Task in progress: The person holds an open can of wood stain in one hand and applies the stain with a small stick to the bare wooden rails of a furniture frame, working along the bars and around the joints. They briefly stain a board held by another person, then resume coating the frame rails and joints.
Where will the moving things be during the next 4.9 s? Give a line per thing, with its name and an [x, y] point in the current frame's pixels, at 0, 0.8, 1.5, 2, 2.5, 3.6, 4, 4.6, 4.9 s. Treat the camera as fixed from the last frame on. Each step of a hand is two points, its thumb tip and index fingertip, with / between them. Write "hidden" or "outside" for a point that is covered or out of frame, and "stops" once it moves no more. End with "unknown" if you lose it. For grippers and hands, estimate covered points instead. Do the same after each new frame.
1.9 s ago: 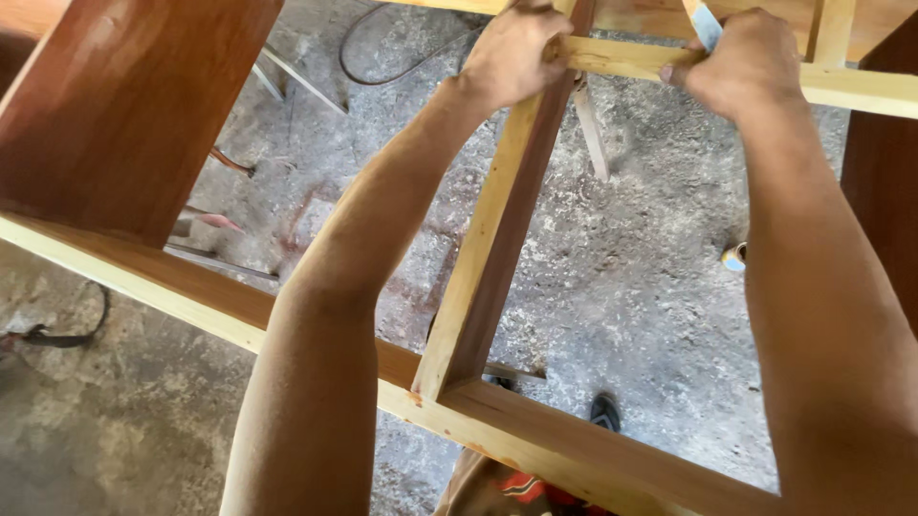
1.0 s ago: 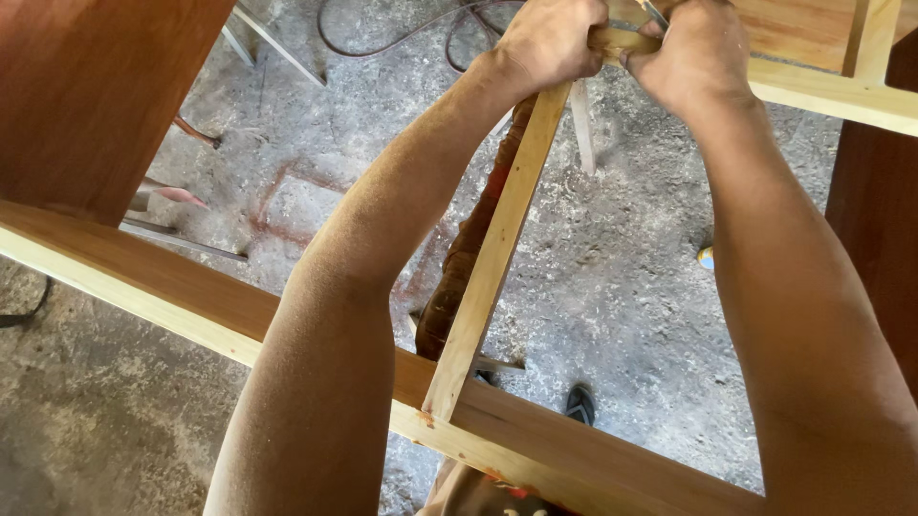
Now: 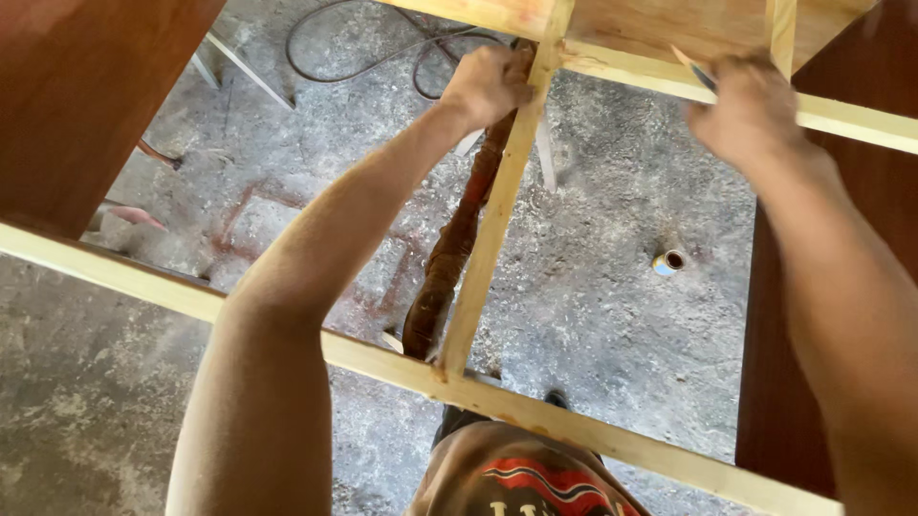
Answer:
narrow metal blade applicator with orange-coated tip: [703, 77] [807, 312] outside outside outside [709, 15] outside outside [714, 5]
left hand: [526, 95]/[528, 74] [352, 260]/[328, 195] [856, 488]/[892, 458] [842, 424]/[804, 393] [841, 335]/[812, 325] [551, 44]/[528, 51] [537, 40]/[516, 40] stops
right hand: [690, 117]/[719, 84] [846, 327]/[832, 313] outside outside outside [730, 7]/[721, 5] outside outside outside

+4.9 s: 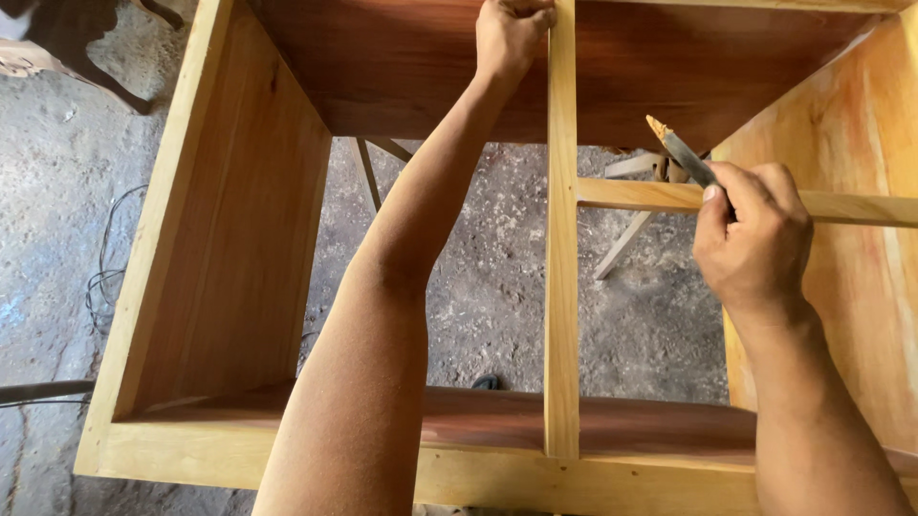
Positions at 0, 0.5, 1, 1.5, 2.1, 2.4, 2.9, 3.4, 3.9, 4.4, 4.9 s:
narrow metal blade applicator with orange-coated tip: [691, 165] [624, 40] outside [596, 26] [603, 18] [609, 32] [611, 18] [617, 21] [606, 26] [587, 27] [613, 32]
left hand: outside [523, 46]/outside [536, 53]/[561, 7] [544, 52]/[562, 13] [519, 65]/[533, 26] [503, 25]/outside [511, 39]/outside [512, 45]/outside [517, 65]/outside [518, 74]/outside [512, 67]/outside
right hand: [720, 192]/[711, 175] [647, 50]/[634, 29] [616, 3]/outside [624, 39]/[606, 28] [630, 26]/[612, 20] [643, 43]/[623, 36] [634, 25]/[617, 13] [639, 21]/[623, 9] [627, 33]/[609, 22] [593, 52]/[602, 42] [642, 50]/[618, 20]

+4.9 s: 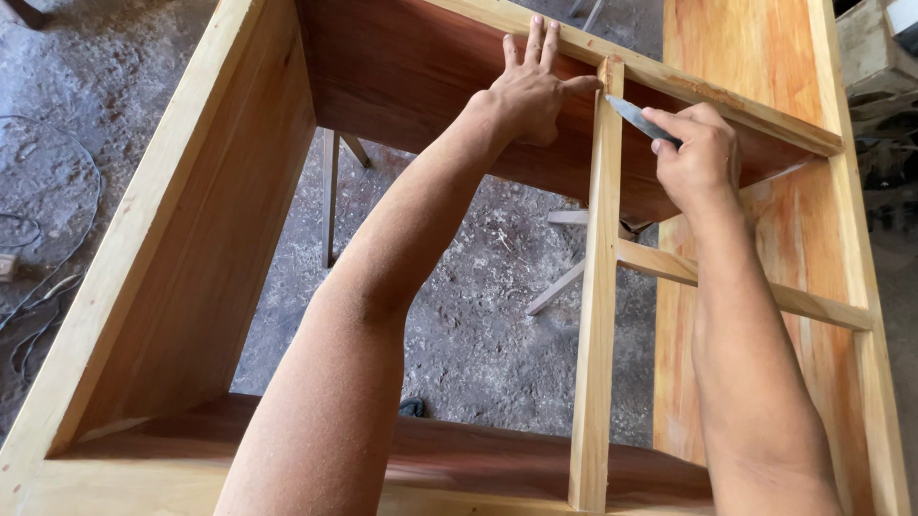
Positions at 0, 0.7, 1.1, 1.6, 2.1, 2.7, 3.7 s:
narrow metal blade applicator with orange-coated tip: [638, 119] [635, 82] [644, 78] [669, 100] [634, 102] [629, 102] [641, 105]
left hand: [538, 120]/[605, 71] [536, 124]/[604, 77] [536, 120]/[602, 71] [539, 108]/[595, 51] [609, 69]/[612, 93] [612, 66]/[607, 85] [587, 72]/[572, 113]
right hand: [658, 141]/[647, 111] [654, 91]/[639, 73] [667, 82]/[644, 65] [696, 109]/[679, 97] [612, 114]/[610, 129] [607, 115]/[601, 124] [614, 105]/[620, 134]

